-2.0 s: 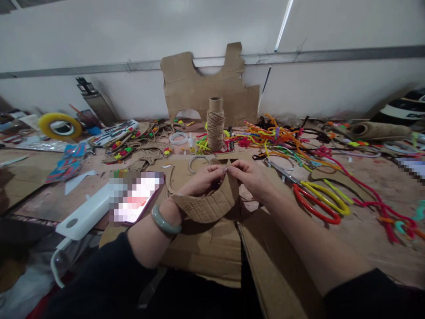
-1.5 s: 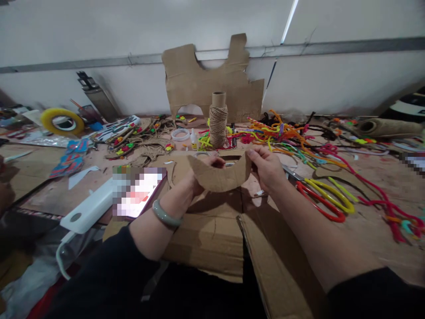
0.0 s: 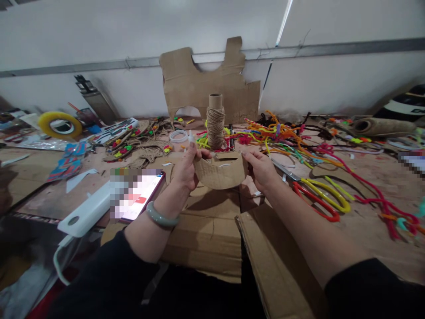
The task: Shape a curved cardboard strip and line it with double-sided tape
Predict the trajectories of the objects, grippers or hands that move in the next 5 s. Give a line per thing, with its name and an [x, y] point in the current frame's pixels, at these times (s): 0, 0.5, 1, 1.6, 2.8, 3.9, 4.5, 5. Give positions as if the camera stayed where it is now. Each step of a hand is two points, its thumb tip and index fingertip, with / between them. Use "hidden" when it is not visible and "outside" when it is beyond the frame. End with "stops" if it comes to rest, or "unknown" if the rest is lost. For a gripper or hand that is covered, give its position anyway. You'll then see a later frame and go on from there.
curved cardboard strip with twine and white tape: [221, 174] [225, 162] [227, 171] [229, 171] [230, 179] [232, 181] [226, 173] [224, 167]
left hand: [194, 139]/[197, 158] [219, 156]/[218, 154] [226, 170]/[233, 165] [222, 158]/[223, 158] [227, 165]/[225, 169] [231, 169]/[228, 173] [223, 163]/[219, 169] [225, 165]/[223, 167]
right hand: [240, 152]/[244, 158] [249, 142]/[253, 150] [233, 154]/[235, 163] [232, 163]/[234, 168] [230, 163]/[232, 168] [230, 166]/[231, 168] [238, 159]/[235, 159] [228, 168]/[225, 169]

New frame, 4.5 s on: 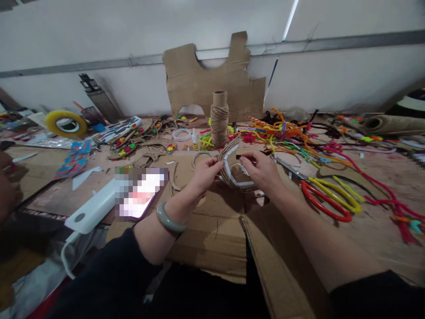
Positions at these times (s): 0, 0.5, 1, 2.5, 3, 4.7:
curved cardboard strip with twine and white tape: [230, 172] [228, 166] [229, 166] [232, 171] [224, 154] [231, 159]
left hand: [227, 162]/[223, 168] [229, 164]/[228, 166] [232, 172]/[235, 169] [233, 174]/[235, 172] [215, 156]/[213, 152] [225, 165]/[225, 167]
right hand: [243, 158]/[239, 158] [233, 167]/[230, 168] [233, 165]/[233, 167] [241, 163]/[236, 160] [237, 157]/[237, 153] [230, 170]/[228, 169]

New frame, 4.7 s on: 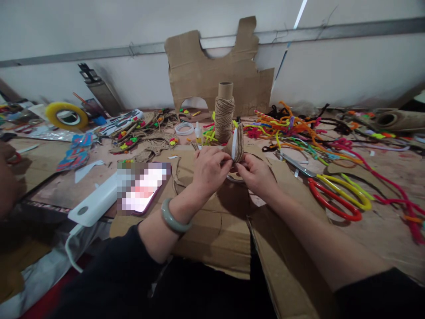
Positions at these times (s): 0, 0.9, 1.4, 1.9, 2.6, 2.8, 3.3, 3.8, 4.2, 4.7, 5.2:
right hand: [235, 165]/[232, 164] [234, 167]/[233, 168] [234, 166]/[232, 166] [240, 156]/[239, 154] [239, 156]/[239, 156] [242, 155]/[240, 155] [242, 155]/[239, 153] [240, 155]/[239, 155] [239, 155]/[239, 156] [245, 151]/[246, 149] [257, 141]/[258, 144]

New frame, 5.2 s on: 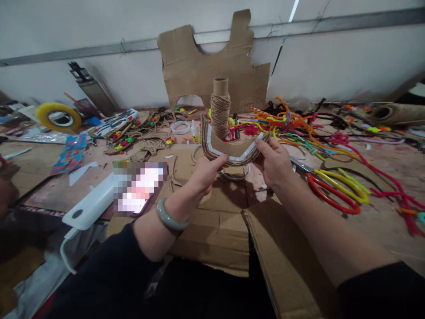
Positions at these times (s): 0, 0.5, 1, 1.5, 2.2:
curved cardboard strip with twine and white tape: [232, 154] [233, 155] [233, 157] [231, 163] [235, 160]
left hand: [229, 157]/[230, 154] [216, 143]/[214, 146] [215, 143]/[213, 146] [215, 144]/[213, 144] [219, 144]/[217, 149]

